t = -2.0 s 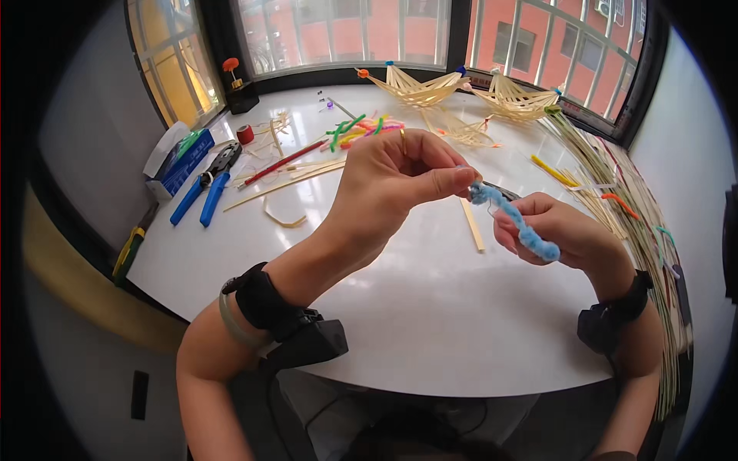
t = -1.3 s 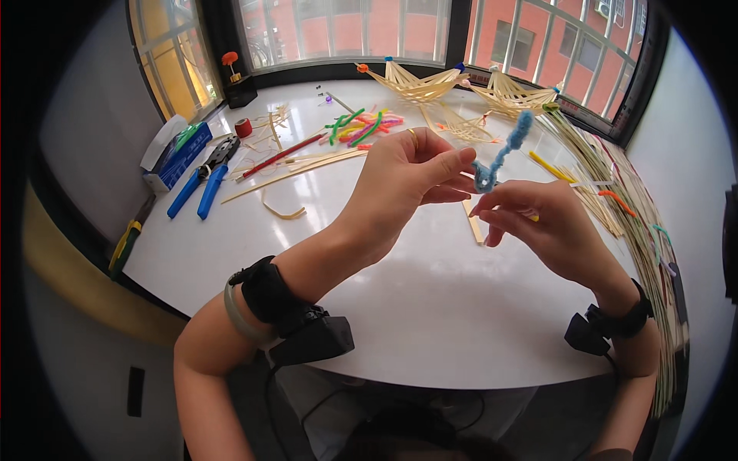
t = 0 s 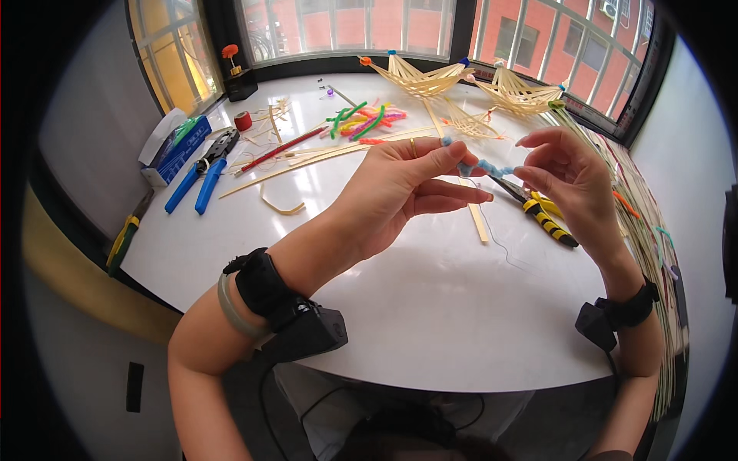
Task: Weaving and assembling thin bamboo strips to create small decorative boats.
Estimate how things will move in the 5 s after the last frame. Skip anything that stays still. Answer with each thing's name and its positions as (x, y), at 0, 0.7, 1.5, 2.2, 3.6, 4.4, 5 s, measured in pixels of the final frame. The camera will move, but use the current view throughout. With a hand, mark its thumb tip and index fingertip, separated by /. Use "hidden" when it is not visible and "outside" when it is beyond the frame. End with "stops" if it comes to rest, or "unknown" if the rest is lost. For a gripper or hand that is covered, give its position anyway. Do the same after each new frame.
light blue pipe cleaner: (484, 167) (495, 185) (507, 225) (482, 205) (500, 164) (488, 152) (512, 173)
left hand: (456, 137)/(473, 154) (487, 180)/(485, 150) (482, 231)/(504, 208) (483, 185)/(470, 206) (456, 162)/(453, 175) (423, 149)/(420, 156) (486, 184)/(487, 175)
right hand: (520, 172)/(516, 165) (518, 188)/(520, 184) (514, 206)/(509, 250) (492, 219)/(502, 217) (546, 165)/(542, 181) (552, 157)/(554, 190) (533, 169)/(507, 194)

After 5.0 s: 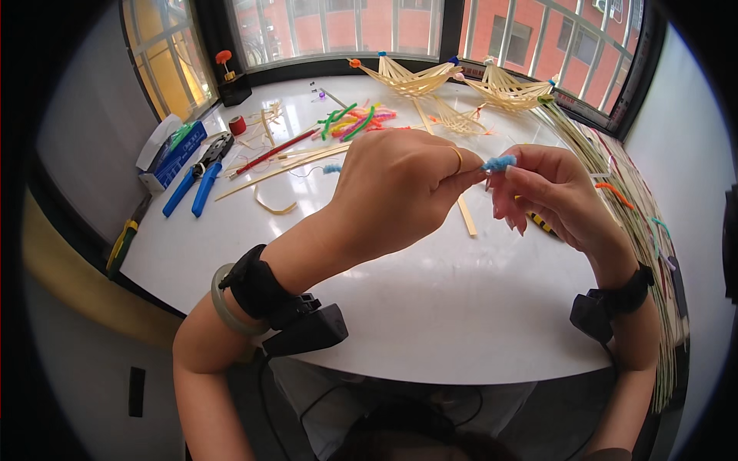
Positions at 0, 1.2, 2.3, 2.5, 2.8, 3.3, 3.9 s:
light blue pipe cleaner: (494, 166) (483, 208) (491, 195) (485, 198) (478, 203) (490, 205) (493, 174)
left hand: (469, 178)/(469, 169) (448, 197)/(463, 196) (470, 190)/(461, 200) (463, 192)/(462, 191) (458, 193)/(463, 191) (452, 200)/(470, 197) (460, 167)/(464, 163)
right hand: (513, 161)/(489, 187) (486, 203)/(487, 208) (496, 195)/(496, 187) (490, 205)/(494, 190) (490, 206)/(502, 204) (501, 188)/(495, 208) (492, 182)/(481, 176)

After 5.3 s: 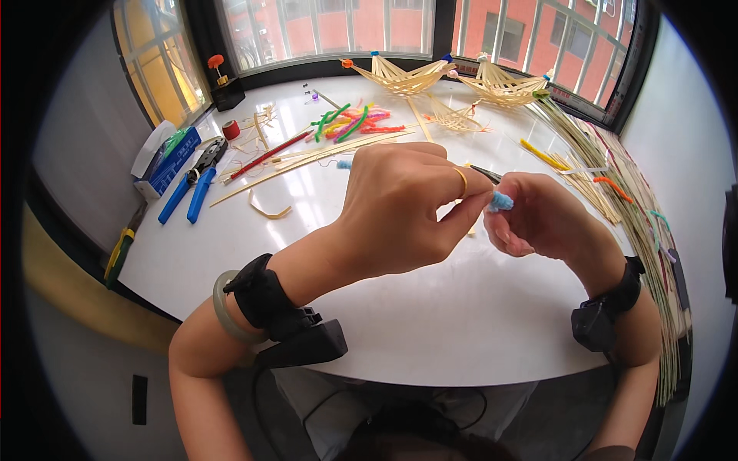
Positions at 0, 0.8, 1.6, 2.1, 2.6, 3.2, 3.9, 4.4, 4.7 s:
light blue pipe cleaner: (498, 202) (485, 206) (493, 167) (483, 154) (510, 145) (500, 164) (501, 133) (489, 154) (500, 152)
left hand: (473, 197)/(481, 191) (463, 187)/(465, 185) (471, 167)/(473, 170) (458, 151)/(460, 148) (466, 168)/(472, 163) (446, 147)/(451, 143) (435, 138)/(435, 144) (442, 156)/(448, 155) (435, 149)/(447, 142)
right hand: (499, 181)/(503, 216) (488, 203)/(506, 196) (495, 171)/(487, 156) (494, 173)/(501, 176) (531, 121)/(527, 142) (543, 186)/(552, 218) (510, 153)/(524, 94) (523, 159)/(529, 149) (551, 142)/(544, 173)

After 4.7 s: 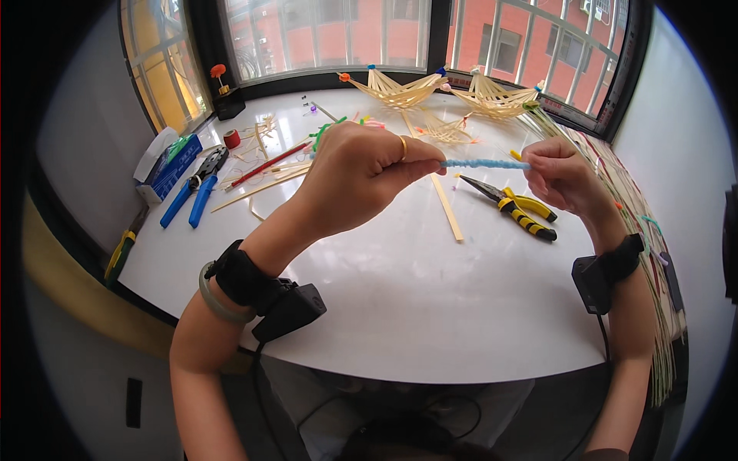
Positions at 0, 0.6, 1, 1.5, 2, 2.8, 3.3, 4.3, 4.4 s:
light blue pipe cleaner: (484, 164) (455, 138) (462, 156) (412, 127) (449, 122) (456, 130) (460, 138) (458, 155) (458, 156)
yellow and black needle-nose pliers: (507, 202) (507, 202) (507, 202) (507, 202) (505, 155) (470, 157) (478, 154) (470, 173) (471, 175)
left hand: (424, 162)/(436, 155) (405, 135)/(408, 141) (406, 164)/(404, 174) (389, 162)/(390, 159) (406, 156)/(405, 160) (403, 158)/(420, 156) (408, 172)/(424, 171) (417, 191)/(430, 190) (419, 194)/(431, 195)
right hand: (533, 153)/(527, 182) (506, 168)/(500, 148) (518, 153)/(526, 155) (515, 202)/(525, 180) (530, 177)/(523, 174) (504, 206)/(467, 168) (504, 208)/(473, 170) (483, 213)/(478, 201) (483, 209)/(478, 203)

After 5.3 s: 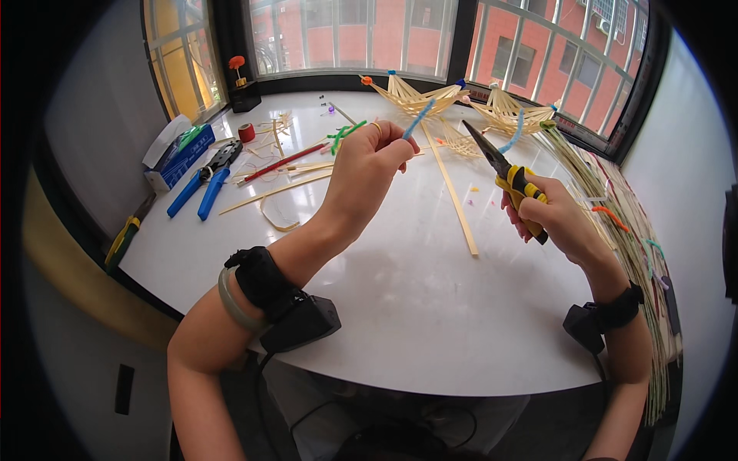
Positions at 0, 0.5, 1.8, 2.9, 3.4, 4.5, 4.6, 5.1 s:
light blue pipe cleaner: (514, 134) (440, 176) (492, 181) (470, 191) (492, 186) stops
short light blue pipe cleaner piece: (419, 119) (446, 158) hidden hidden hidden hidden hidden hidden
yellow and black needle-nose pliers: (512, 179) (463, 232) (537, 143) (516, 175) (531, 146) (543, 135) stops
left hand: (412, 147)/(417, 152) (441, 191)/(432, 185) (475, 196)/(473, 198) (450, 186)/(444, 198) (473, 206)/(470, 204) (459, 219)/(460, 214) (463, 204)/(466, 201) (454, 211)/(454, 210)
right hand: (518, 207)/(506, 209) (484, 260)/(483, 245) (512, 167)/(512, 158) (485, 202)/(494, 158) (507, 175)/(508, 158) (515, 161)/(519, 138) (513, 163)/(513, 149) (515, 159)/(514, 147)

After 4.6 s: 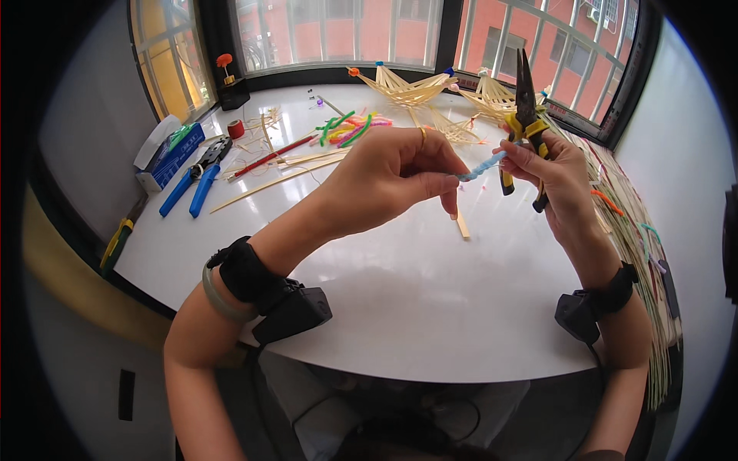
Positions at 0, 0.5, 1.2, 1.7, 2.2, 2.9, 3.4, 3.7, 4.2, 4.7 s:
light blue pipe cleaner: (484, 166) (485, 171) (484, 167) (488, 152) (452, 134) (452, 121) (450, 130) (458, 137) (481, 144) (481, 145)
short light blue pipe cleaner piece: hidden hidden hidden hidden hidden (394, 170) (410, 191) (405, 171) (394, 135) (391, 136)
yellow and black needle-nose pliers: (526, 126) (529, 123) (522, 129) (560, 101) (515, 134) (465, 181) (465, 176) (462, 177) (465, 175) (475, 182)
left hand: (452, 189)/(455, 185) (444, 195)/(444, 195) (458, 182)/(456, 176) (429, 169)/(431, 168) (406, 115)/(406, 119) (411, 129)/(406, 123) (435, 151)/(430, 151) (437, 152)/(432, 157) (442, 167)/(445, 165) (449, 167)/(451, 165)
right hand: (502, 147)/(502, 134) (504, 143)/(503, 132) (504, 144)/(503, 137) (529, 125)/(530, 108) (501, 145)/(493, 144) (466, 191)/(454, 202) (458, 182)/(457, 194) (461, 182)/(452, 184) (453, 199)/(451, 180) (462, 203)/(467, 204)

